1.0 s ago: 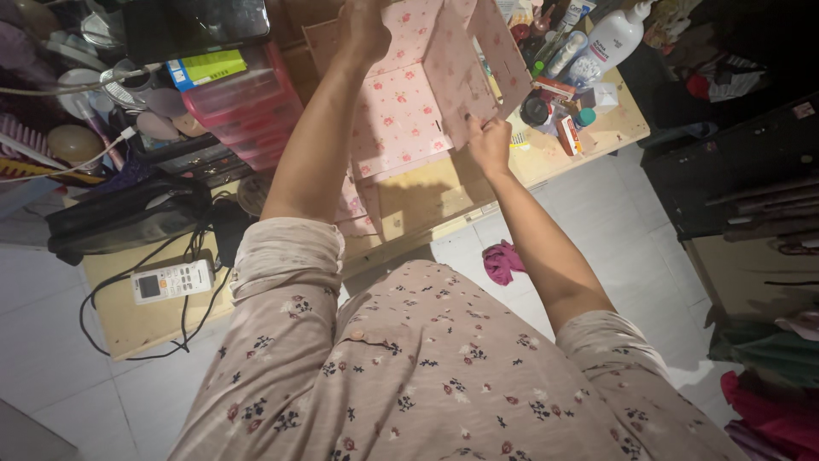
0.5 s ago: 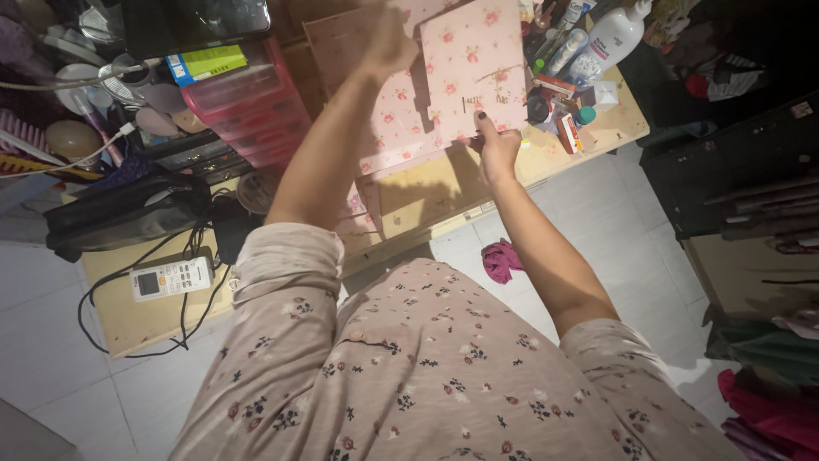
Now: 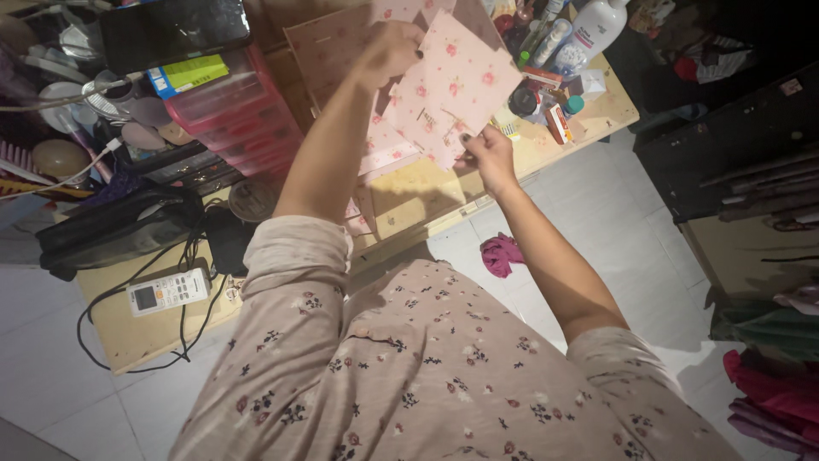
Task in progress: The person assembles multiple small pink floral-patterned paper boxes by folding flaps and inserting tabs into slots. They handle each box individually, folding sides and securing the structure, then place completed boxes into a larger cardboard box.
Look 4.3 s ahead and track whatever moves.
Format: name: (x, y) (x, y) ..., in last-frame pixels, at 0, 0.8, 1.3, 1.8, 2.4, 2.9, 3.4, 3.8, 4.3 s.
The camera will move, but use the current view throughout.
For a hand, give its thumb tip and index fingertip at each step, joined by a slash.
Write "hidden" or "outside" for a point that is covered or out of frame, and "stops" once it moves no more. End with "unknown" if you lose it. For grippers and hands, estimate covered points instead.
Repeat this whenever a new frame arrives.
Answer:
stack of pink floral slotted panels: (454, 87) (465, 89) (448, 87) (436, 88) (441, 77) (443, 74) (418, 116) (422, 112) (426, 94)
single pink floral panel: (357, 213) (357, 213) (323, 190) (318, 183) (329, 174) (335, 176) (361, 165) (367, 148) (386, 53)
left hand: (413, 57)/(426, 49) (324, 130)/(333, 121) (367, 202)/(319, 191) (374, 202)/(320, 178) (352, 202)/(310, 166) (341, 202)/(329, 167) (348, 188)/(344, 164) (339, 178)/(326, 156) (338, 127)/(336, 90)
right hand: (462, 136)/(459, 132) (466, 112)/(467, 114) (453, 114)/(451, 111) (445, 113)/(443, 107) (448, 101)/(447, 91) (449, 100)/(446, 90) (426, 115)/(422, 110) (423, 118)/(413, 119) (426, 103)/(416, 104)

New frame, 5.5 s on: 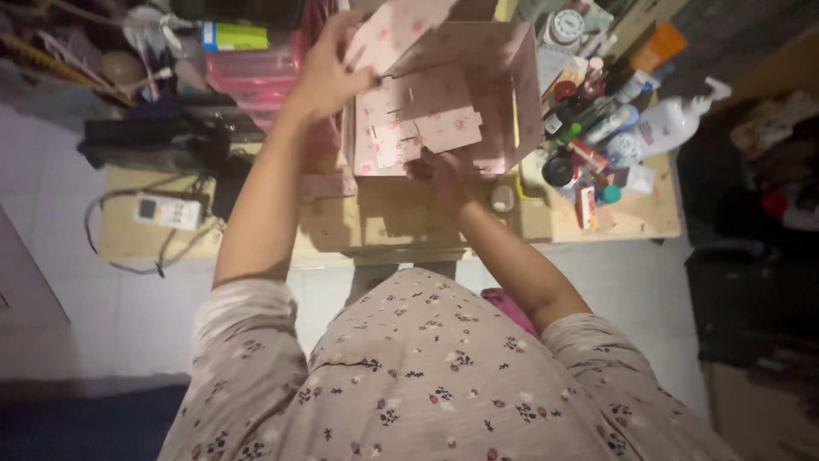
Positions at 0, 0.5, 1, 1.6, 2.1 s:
stack of pink floral slotted panels: (420, 115) (380, 130) (375, 127) (367, 141) (375, 133)
single pink floral panel: (397, 29) (271, 172) (275, 193) stops
left hand: (371, 79)/(356, 15) (269, 221)/(236, 184) (296, 227)/(257, 212) (345, 157)/(346, 150) (355, 167)/(352, 159)
right hand: (424, 151)/(416, 154) (403, 160)/(397, 155) (402, 161)/(397, 159) (406, 163)/(389, 150) (410, 151)/(412, 135)

